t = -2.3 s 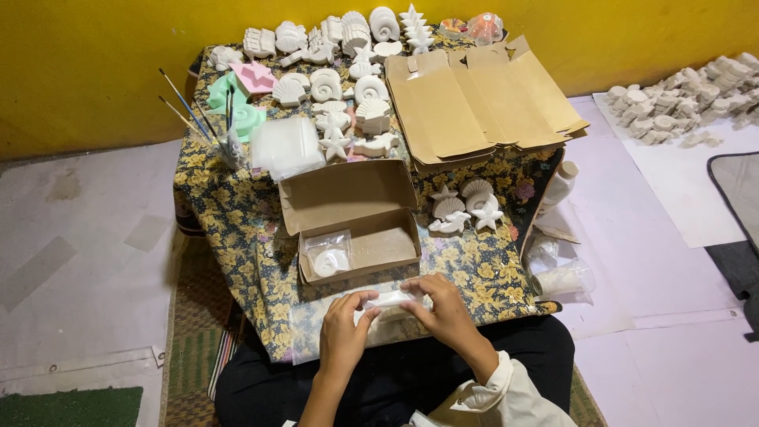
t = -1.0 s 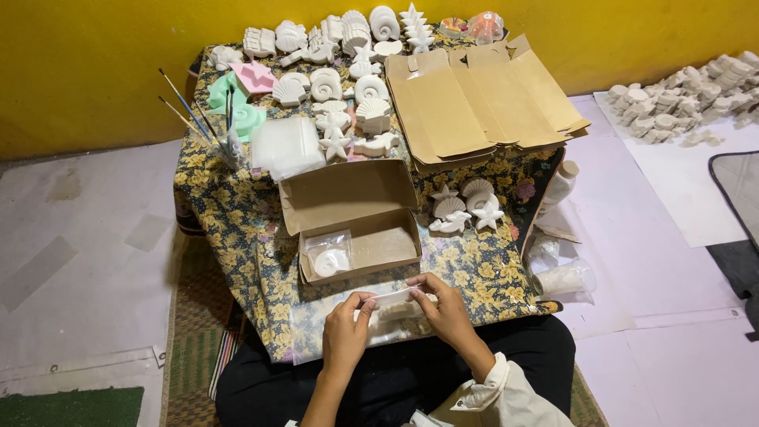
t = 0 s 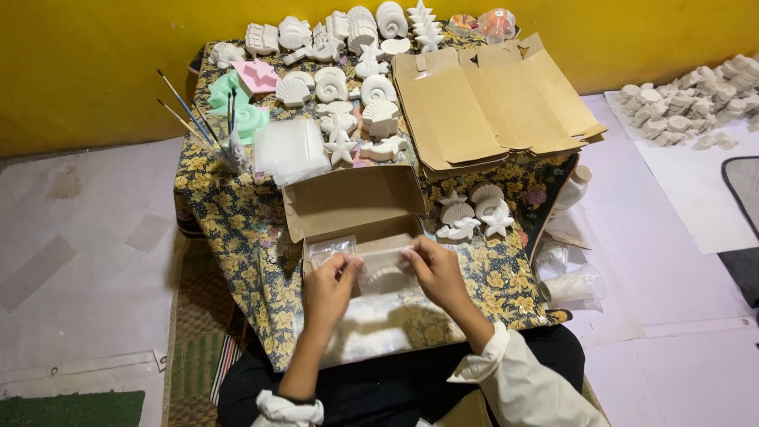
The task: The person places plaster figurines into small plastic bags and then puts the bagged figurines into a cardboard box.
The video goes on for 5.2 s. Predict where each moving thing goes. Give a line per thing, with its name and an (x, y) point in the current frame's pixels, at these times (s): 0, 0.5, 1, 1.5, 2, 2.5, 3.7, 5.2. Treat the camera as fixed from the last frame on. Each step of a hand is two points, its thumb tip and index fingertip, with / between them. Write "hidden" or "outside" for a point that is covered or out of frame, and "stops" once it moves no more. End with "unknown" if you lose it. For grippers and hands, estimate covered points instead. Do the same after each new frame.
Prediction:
bagged white plaster scallop shell: (384, 274) (368, 250) stops
left hand: (360, 258)/(360, 271) (344, 236)/(344, 245) (344, 240)/(339, 244) (345, 243)/(334, 242) (355, 266)/(347, 254) (353, 266)/(346, 249) (354, 260)/(344, 242) (361, 260)/(354, 249)
right hand: (401, 252)/(400, 256) (382, 226)/(382, 227) (381, 230)/(383, 233) (383, 232)/(386, 233) (381, 232)/(387, 233) (381, 233)/(388, 234) (387, 234)/(382, 228) (384, 243)/(377, 240)

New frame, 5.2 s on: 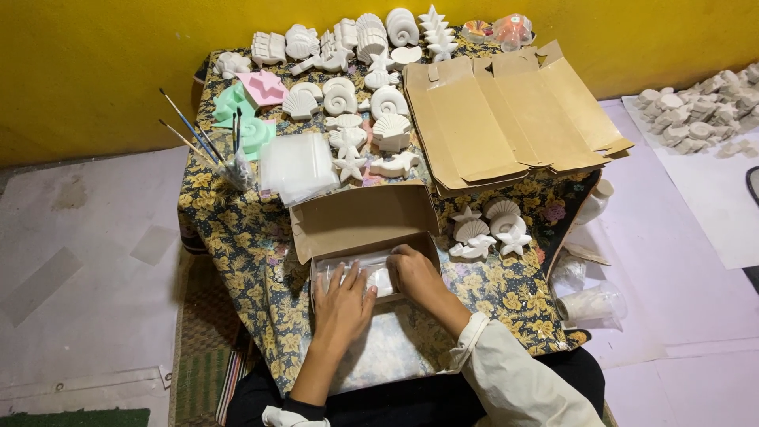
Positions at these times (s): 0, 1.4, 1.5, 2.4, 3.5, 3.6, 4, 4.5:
small translucent plastic bag: (382, 350) (382, 350) (382, 350) (382, 350) (361, 378) (362, 378) (374, 378) (409, 424)
left hand: (372, 287)/(365, 274) (336, 311)/(333, 296) (332, 317)/(329, 299) (323, 363)/(294, 342) (317, 367)/(324, 360) (314, 365)/(322, 358) (322, 364)/(329, 361) (398, 405)/(383, 362)
right hand: (395, 267)/(388, 263) (380, 289)/(356, 264) (395, 276)/(368, 253) (402, 366)/(398, 342) (401, 354)/(405, 319) (406, 350)/(407, 336) (428, 334)/(424, 330) (431, 404)/(433, 386)

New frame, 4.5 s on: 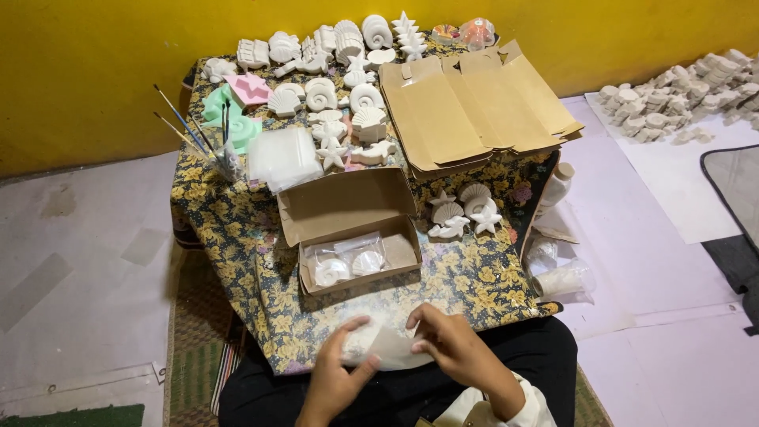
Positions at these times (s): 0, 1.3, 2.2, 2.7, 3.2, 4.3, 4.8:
small translucent plastic bag: (385, 344) (390, 362) (403, 373) (396, 365) (408, 345) (403, 332) (405, 341)
white plaster starfish: (485, 219) (485, 219) (485, 219) (485, 219) (485, 219) (488, 218) (421, 293)
left hand: (382, 357)/(368, 324) (403, 349)/(385, 345) (408, 350)/(380, 341) (407, 352)/(388, 335) (418, 348)/(407, 350) (413, 341)/(402, 339) (414, 348)/(403, 342)
right hand: (409, 347)/(411, 331) (404, 346)/(411, 344) (411, 337)/(419, 336) (412, 343)/(422, 343) (419, 328)/(417, 313) (485, 223)/(496, 219) (427, 305)/(422, 284)

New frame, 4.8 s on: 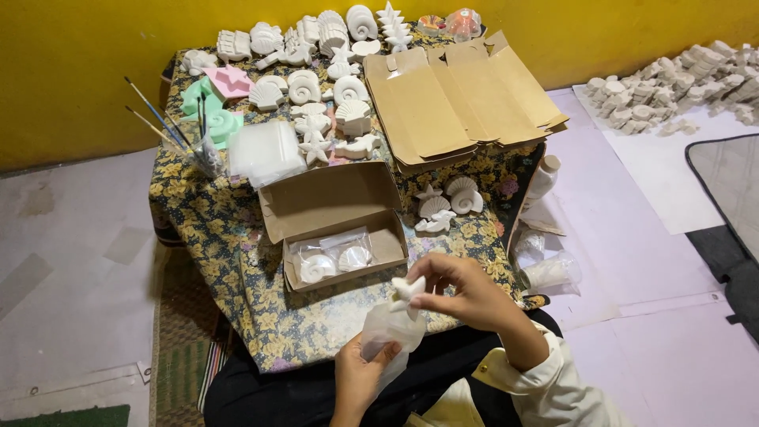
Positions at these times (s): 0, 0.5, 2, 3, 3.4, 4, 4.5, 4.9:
small translucent plastic bag: (393, 339) (392, 352) (380, 350) (386, 350) (388, 359) (390, 358) (388, 345) (385, 347)
white plaster starfish: (407, 292) (391, 323) (362, 322) (383, 327) (382, 328) (382, 333) (379, 339) (377, 355)
left hand: (402, 346)/(391, 340) (405, 355)/(392, 348) (365, 334)/(369, 324) (374, 316)/(370, 316) (374, 314)/(370, 315) (382, 318)/(373, 318) (371, 305)/(361, 308) (374, 302)/(362, 304)
right hand: (413, 304)/(408, 282) (403, 335)/(396, 299) (392, 295)/(383, 253) (387, 351)/(383, 338) (388, 352)/(382, 337) (388, 359)/(378, 337) stops

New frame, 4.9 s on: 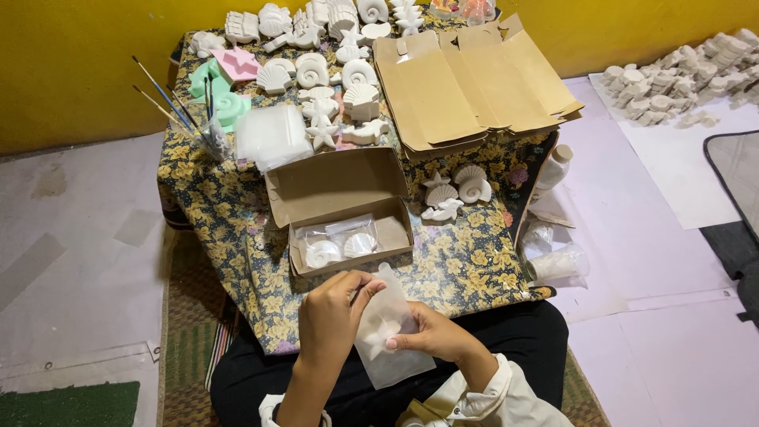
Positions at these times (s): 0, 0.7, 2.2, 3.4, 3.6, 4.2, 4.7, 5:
small translucent plastic bag: (390, 330) (376, 319) (372, 309) (337, 295) (337, 296) (361, 286) (372, 291) (373, 289)
white plaster starfish: (382, 336) (382, 337) (380, 323) (373, 310) (374, 307) (384, 301) stops
left hand: (380, 285)/(368, 286) (366, 278)/(357, 276) (367, 274)/(358, 271) (350, 307)/(357, 301) (350, 308)/(360, 304) (362, 299)/(365, 303) (365, 298)/(375, 297) (363, 296)/(372, 290)
right hand: (393, 345)/(384, 323) (392, 350)/(378, 328) (389, 338)/(374, 324) (389, 321)/(385, 314) (386, 324)/(382, 311) (389, 321)/(401, 282) (399, 325)/(391, 310) (403, 320)/(397, 303)

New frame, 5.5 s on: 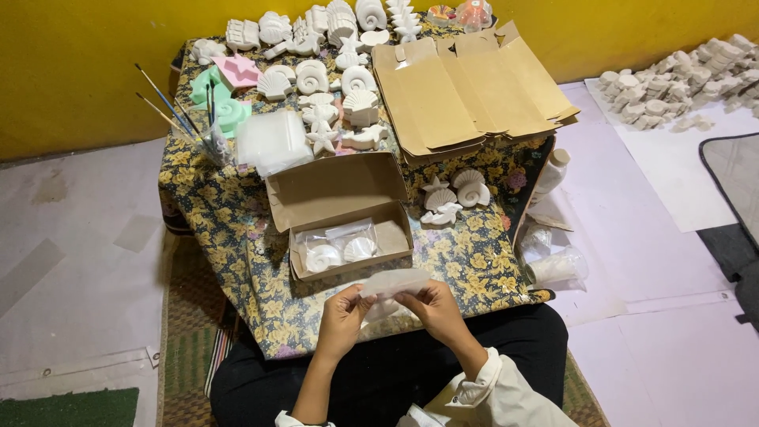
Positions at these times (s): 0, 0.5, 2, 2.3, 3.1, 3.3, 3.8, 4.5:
small translucent plastic bag: (389, 294) (384, 289) (392, 289) (384, 278) (382, 282) (383, 281) (387, 276) (388, 296)
left hand: (376, 297)/(377, 295) (372, 291)/(361, 307) (386, 309)/(374, 287) (379, 306)/(371, 295) (371, 303)/(361, 301) (371, 303)/(363, 293) (376, 302)/(367, 284) (366, 289)/(361, 284)
right hand: (396, 299)/(390, 293) (402, 285)/(399, 288) (403, 287)/(401, 283) (409, 309)/(401, 276) (405, 312)/(397, 280) (391, 311)/(400, 294) (396, 302)/(393, 290) (406, 282)/(399, 287)

